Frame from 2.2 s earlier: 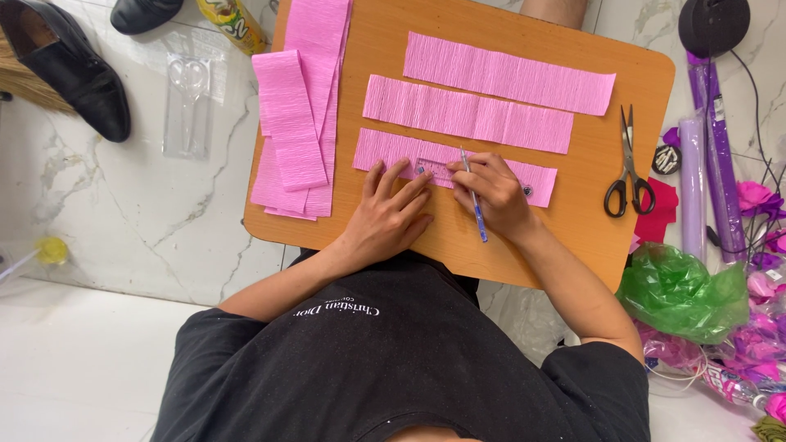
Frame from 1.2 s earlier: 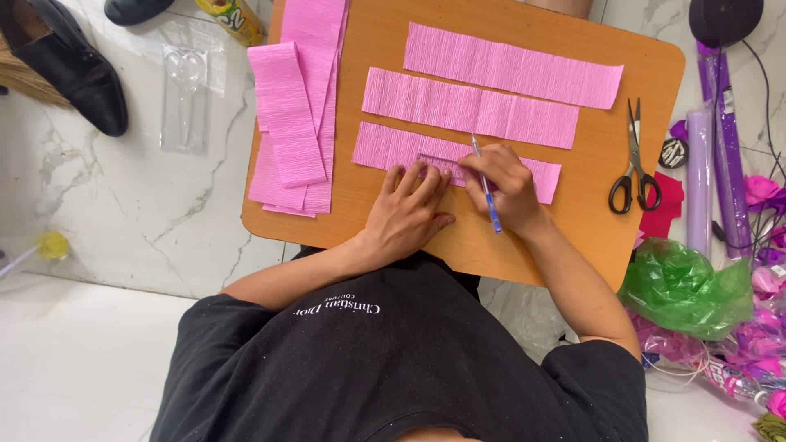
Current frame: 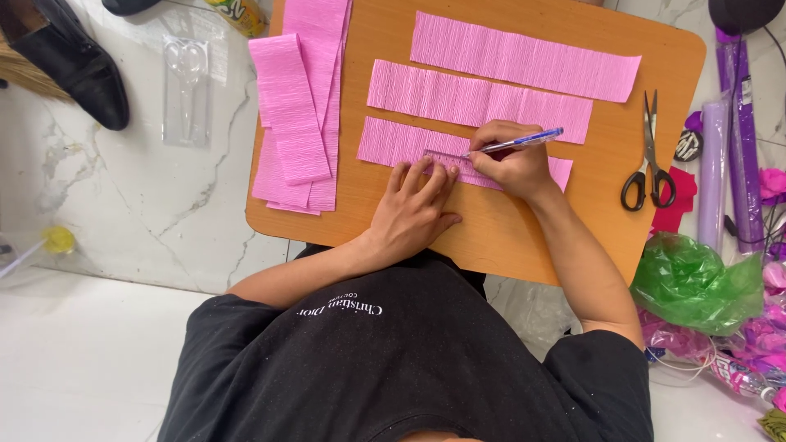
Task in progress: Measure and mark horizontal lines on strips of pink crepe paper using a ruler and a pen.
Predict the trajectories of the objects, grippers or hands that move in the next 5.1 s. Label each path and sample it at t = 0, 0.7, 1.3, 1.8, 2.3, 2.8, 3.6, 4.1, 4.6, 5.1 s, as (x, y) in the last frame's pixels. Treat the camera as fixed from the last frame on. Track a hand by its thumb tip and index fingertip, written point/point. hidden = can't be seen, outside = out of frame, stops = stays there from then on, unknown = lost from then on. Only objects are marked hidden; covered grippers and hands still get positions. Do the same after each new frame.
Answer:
clear plastic ruler: (476, 168) (476, 168) (477, 169) (477, 169) (476, 169) (476, 169) (475, 170) (476, 170) (453, 221) (439, 219)
left hand: (460, 221)/(453, 166) (459, 221)/(454, 168) (459, 222)/(454, 169) (459, 222)/(453, 169) (458, 222)/(453, 169) (459, 222)/(453, 169) (458, 222)/(452, 169) (458, 222)/(453, 171) (447, 211)/(441, 185) (440, 213)/(434, 172)

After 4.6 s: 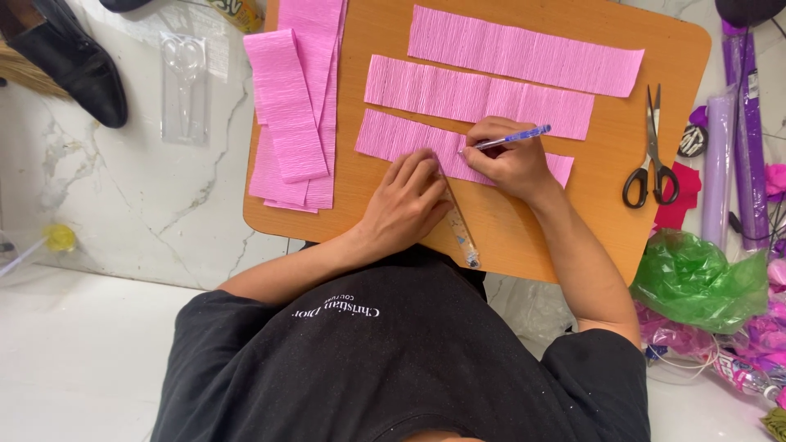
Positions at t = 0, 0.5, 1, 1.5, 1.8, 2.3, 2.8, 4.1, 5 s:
clear plastic ruler: (453, 216) (439, 215) (437, 192) stops
left hand: (448, 207)/(441, 180) (440, 208)/(434, 167) (437, 171)/(457, 135) (442, 188)/(451, 145) stops

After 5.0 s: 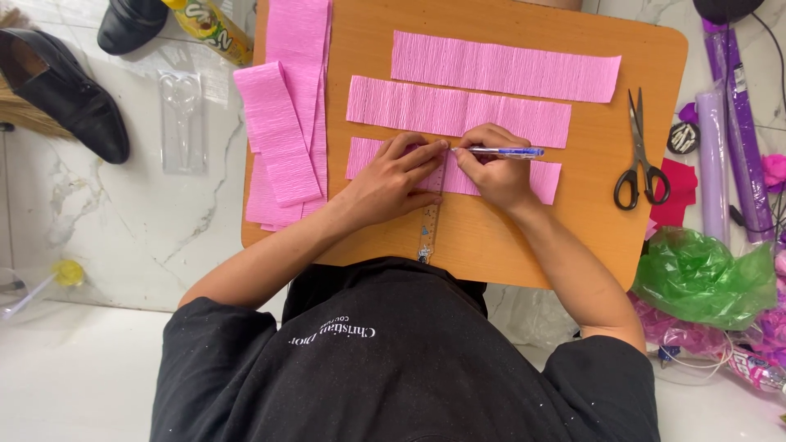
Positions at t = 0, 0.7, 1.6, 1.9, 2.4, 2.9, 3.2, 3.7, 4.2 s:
right hand: (458, 149)/(461, 149) (457, 150)/(460, 151) (456, 154)/(458, 153) (456, 155)/(458, 155) (455, 158)/(457, 158) (454, 160)/(456, 160) (454, 163)/(456, 162) stops

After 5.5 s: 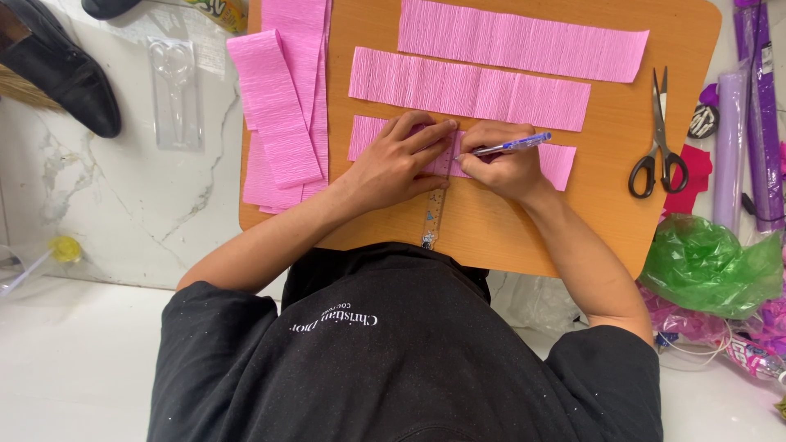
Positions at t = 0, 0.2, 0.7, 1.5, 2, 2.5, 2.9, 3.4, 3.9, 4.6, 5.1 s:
blue ballpoint pen: (505, 146) (503, 149) (503, 151) (502, 154) (499, 156) (521, 141) (507, 147) (456, 197) (452, 219) (523, 198) (505, 201)
clear plastic ruler: (437, 188) (437, 188) (439, 188) (437, 188) (437, 189) (437, 191) (437, 191) (435, 183) (443, 182) (482, 168) (493, 174)
left hand: (442, 185)/(448, 140) (442, 185)/(448, 140) (441, 186)/(448, 141) (441, 185)/(448, 142) (440, 185)/(448, 142) (442, 187)/(447, 140) (442, 187)/(442, 144) (411, 156)/(414, 139) (410, 160)/(411, 141) (434, 172)/(432, 160) (432, 171)/(438, 153)
right hand: (462, 155)/(464, 153) (463, 158)/(463, 156) (464, 160)/(464, 158) (464, 166)/(463, 165) (463, 169)/(461, 168) (471, 152)/(476, 149) (480, 126)/(477, 118) (424, 206)/(452, 168) (451, 207)/(454, 185) (523, 176)/(517, 176) (491, 180)/(496, 176)

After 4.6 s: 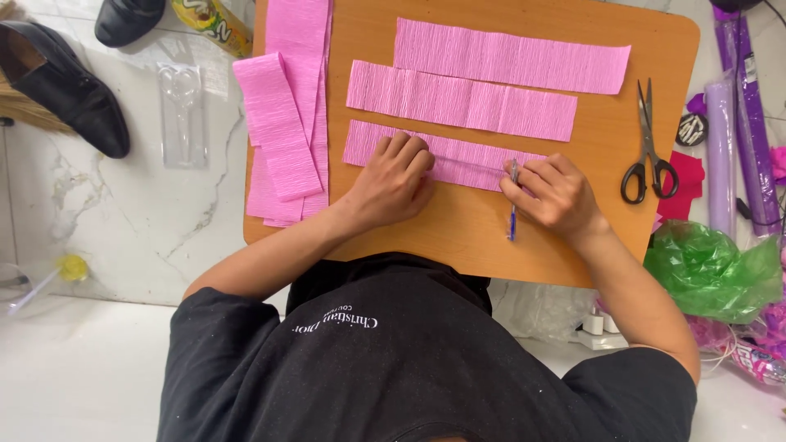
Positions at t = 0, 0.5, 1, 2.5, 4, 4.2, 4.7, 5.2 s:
blue ballpoint pen: (513, 200) (497, 203) (491, 199) (486, 200) (533, 189) (545, 174) (531, 163) (529, 162)
clear plastic ruler: (473, 172) (483, 178) (492, 176) stops
left hand: (428, 177)/(425, 166) (425, 178)/(430, 159) (425, 178)/(433, 158) (423, 180)/(431, 159) (452, 221)/(453, 177) stops
right hand: (512, 179)/(507, 179) (482, 184)/(486, 179) (484, 182)/(485, 175) (479, 186)/(480, 175) (508, 166)/(502, 149) (504, 165)/(497, 158) (486, 166)/(489, 164) (484, 165)/(487, 162)

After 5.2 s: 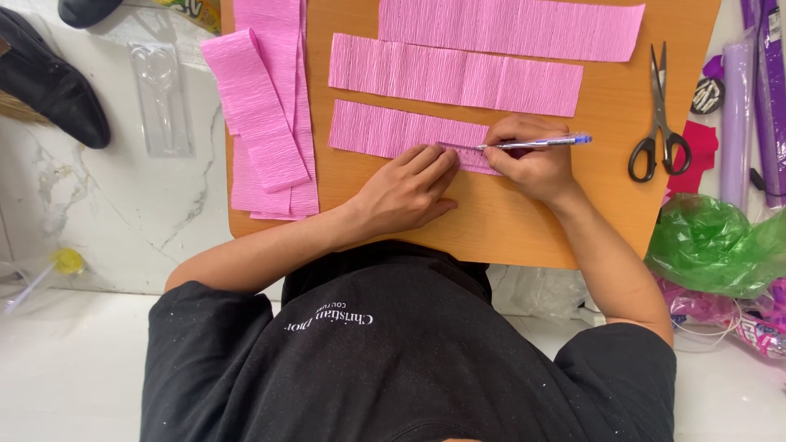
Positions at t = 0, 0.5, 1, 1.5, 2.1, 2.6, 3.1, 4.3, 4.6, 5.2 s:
blue ballpoint pen: (536, 144) (534, 144) (532, 149) (527, 155) (526, 157) (525, 160) (526, 158) (564, 156) (535, 140) (530, 135)
clear plastic ruler: (497, 162) (496, 162) (497, 163) (478, 200) (465, 209) (458, 190) stops
left hand: (450, 208)/(451, 163) (450, 207)/(450, 163) (450, 207)/(451, 166) (449, 191)/(451, 161) (431, 181)/(451, 173) (456, 154)/(475, 129) (459, 188)/(462, 143) stops
right hand: (487, 148)/(490, 145) (486, 148)/(488, 146) (485, 149)/(487, 146) (483, 150)/(487, 147) (482, 150)/(488, 149) (484, 154)/(487, 148) (484, 151)/(486, 148) (509, 138)/(514, 136) (491, 135)/(492, 130) (484, 129)/(488, 127)

